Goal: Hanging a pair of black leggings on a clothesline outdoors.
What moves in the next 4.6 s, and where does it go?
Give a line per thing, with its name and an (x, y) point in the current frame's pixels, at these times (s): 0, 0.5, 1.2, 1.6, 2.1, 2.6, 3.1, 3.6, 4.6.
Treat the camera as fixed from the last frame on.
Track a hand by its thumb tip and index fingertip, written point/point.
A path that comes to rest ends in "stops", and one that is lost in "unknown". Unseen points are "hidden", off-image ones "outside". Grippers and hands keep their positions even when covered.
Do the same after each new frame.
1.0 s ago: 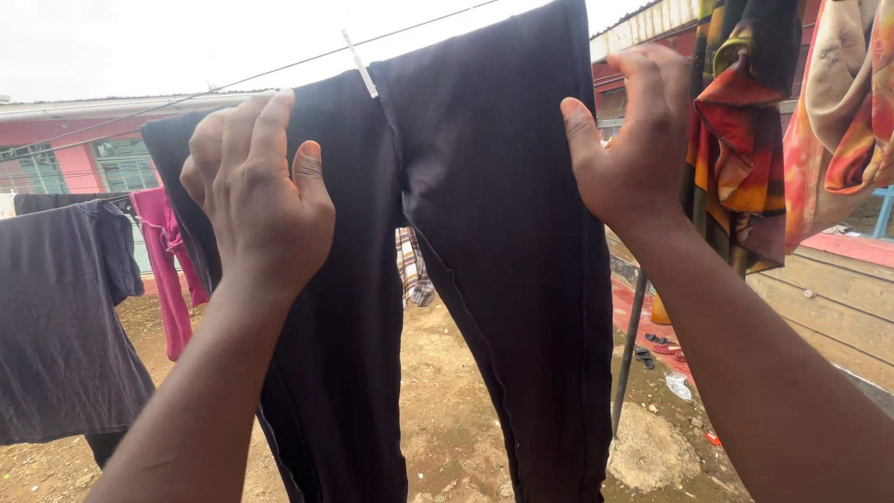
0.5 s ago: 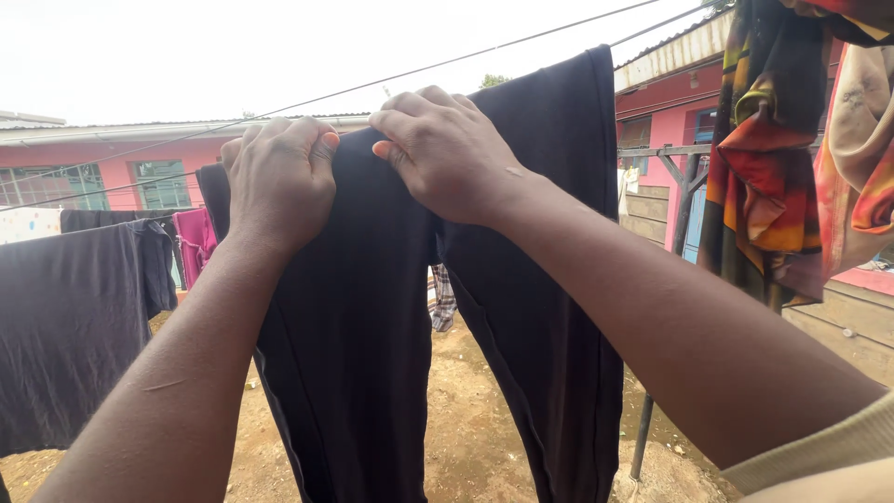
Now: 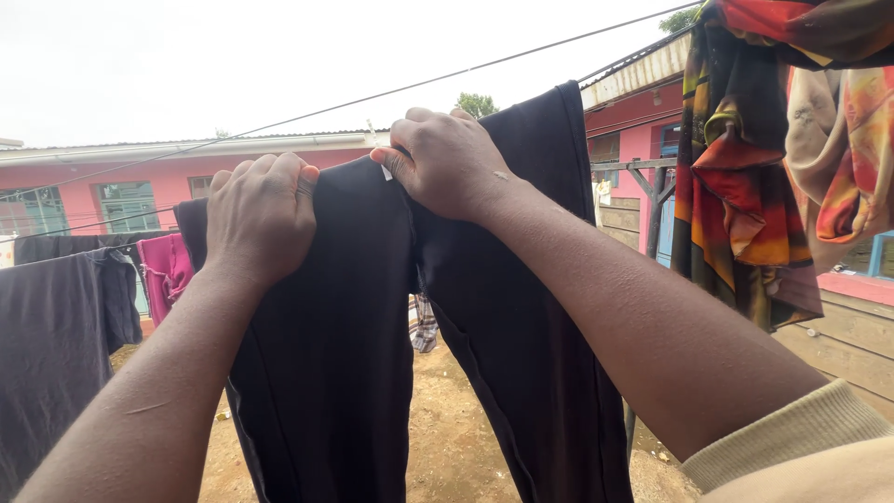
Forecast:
black leggings: (416, 277) (415, 280) (423, 276) (404, 260) (418, 286) (433, 289) (432, 268) (418, 269) (397, 307)
left hand: (309, 170)/(299, 191) (296, 177)/(263, 184) (205, 216)/(246, 230) (150, 210)/(200, 239) (247, 273)/(255, 257) (292, 308)/(290, 286) (292, 327)/(293, 296) (283, 378)/(282, 360) outside
right hand: (375, 154)/(404, 158) (377, 157)/(412, 164) (390, 151)/(425, 162) (446, 106)/(466, 79) (547, 145)/(536, 162) (570, 217)/(561, 207) (571, 240)/(561, 214) (579, 281)/(572, 264) outside

